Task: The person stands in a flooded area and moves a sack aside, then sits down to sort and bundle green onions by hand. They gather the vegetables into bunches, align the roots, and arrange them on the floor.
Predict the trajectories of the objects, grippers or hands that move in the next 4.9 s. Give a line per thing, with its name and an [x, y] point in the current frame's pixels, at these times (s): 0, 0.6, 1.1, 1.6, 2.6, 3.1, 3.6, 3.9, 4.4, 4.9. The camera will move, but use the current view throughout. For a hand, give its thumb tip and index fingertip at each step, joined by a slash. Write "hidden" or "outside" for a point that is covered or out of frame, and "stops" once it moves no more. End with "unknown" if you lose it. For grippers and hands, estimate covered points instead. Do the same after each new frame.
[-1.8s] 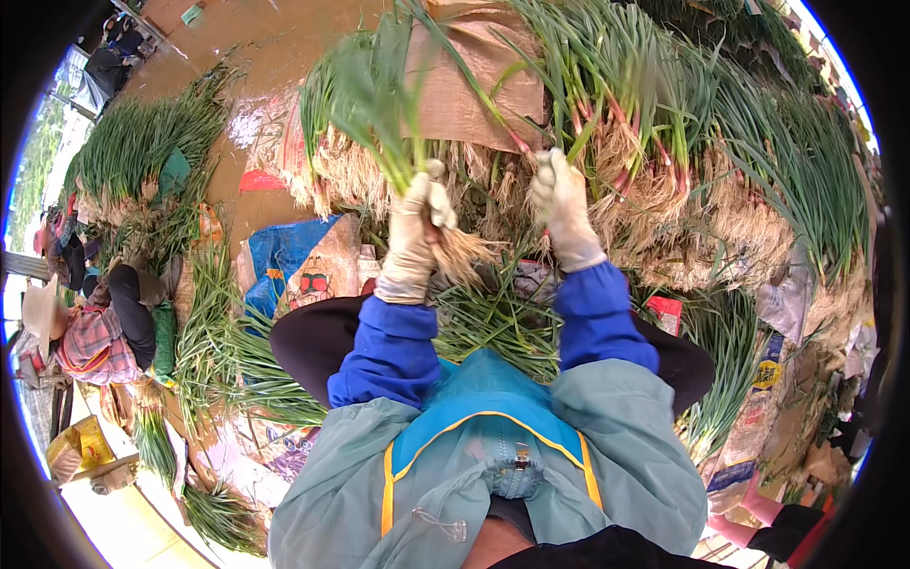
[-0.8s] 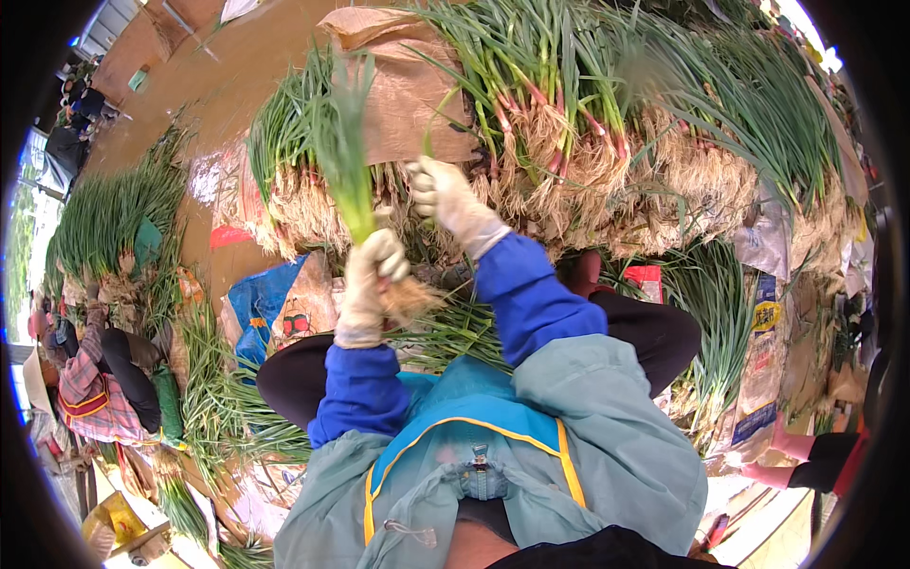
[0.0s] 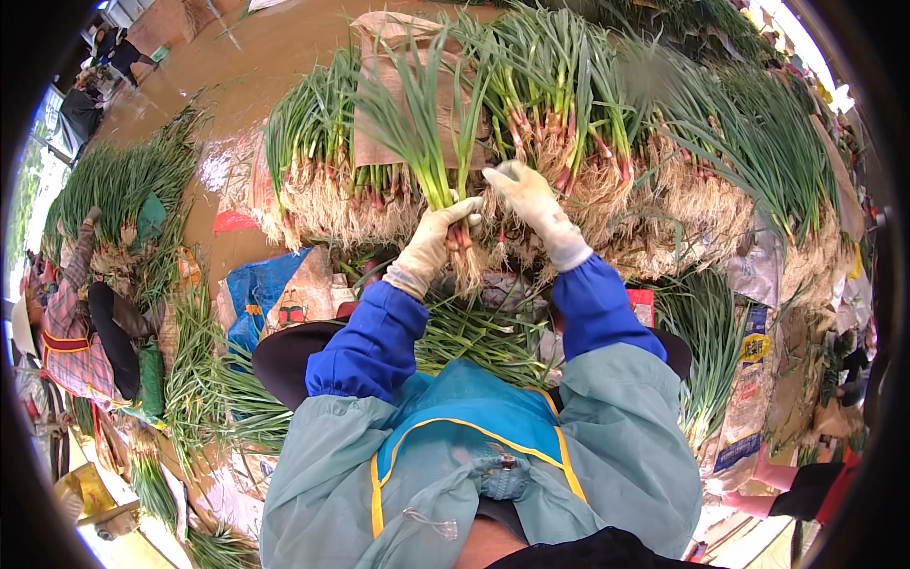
bunch of green onions: [431, 171] [409, 184] [417, 192] [347, 188] [429, 190] [432, 214] [404, 199] [404, 219] [314, 215] [423, 168]
left hand: [469, 200]/[479, 205] [436, 217]/[442, 218] [445, 236]/[457, 234] [376, 221]/[396, 200] [466, 227]/[466, 223] [471, 254]/[474, 260] [451, 231]/[454, 231] [423, 243]/[440, 241] [339, 243]/[362, 201] [456, 201]/[465, 201]
right hand: [486, 171]/[498, 174] [498, 146]/[484, 153] [446, 183]/[445, 182] [478, 224]/[476, 209] [574, 151]/[558, 171] [486, 190]/[486, 193] [514, 193]/[502, 192] [440, 229]/[431, 227] [498, 275]/[506, 257] [461, 213]/[469, 214]

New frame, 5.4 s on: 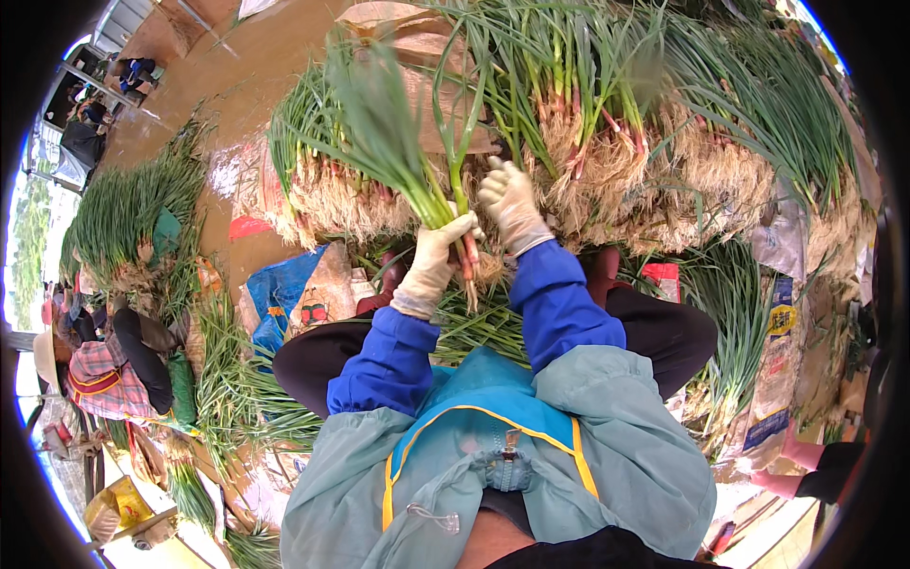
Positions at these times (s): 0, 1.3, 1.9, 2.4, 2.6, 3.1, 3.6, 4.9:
bunch of green onions: [418, 184] [411, 206] [418, 212] [366, 211] [379, 181] [403, 177] [411, 176] [414, 198]
small handful of green onions: hidden hidden hidden [628, 103] [628, 103] [623, 105] [618, 73] [631, 102]
left hand: [467, 217]/[471, 222] [449, 245]/[463, 227] [459, 258]/[468, 252] [418, 227]/[416, 216] [421, 213]/[427, 181] [450, 219]/[457, 205] [460, 218]/[463, 205] [457, 228]/[470, 219]
right hand: [500, 160]/[481, 161] [477, 182]/[469, 186] [452, 215]/[460, 205] [533, 219]/[540, 215] [576, 123]/[592, 132] [584, 129]/[588, 128] [609, 92]/[621, 89] [468, 229]/[475, 233]

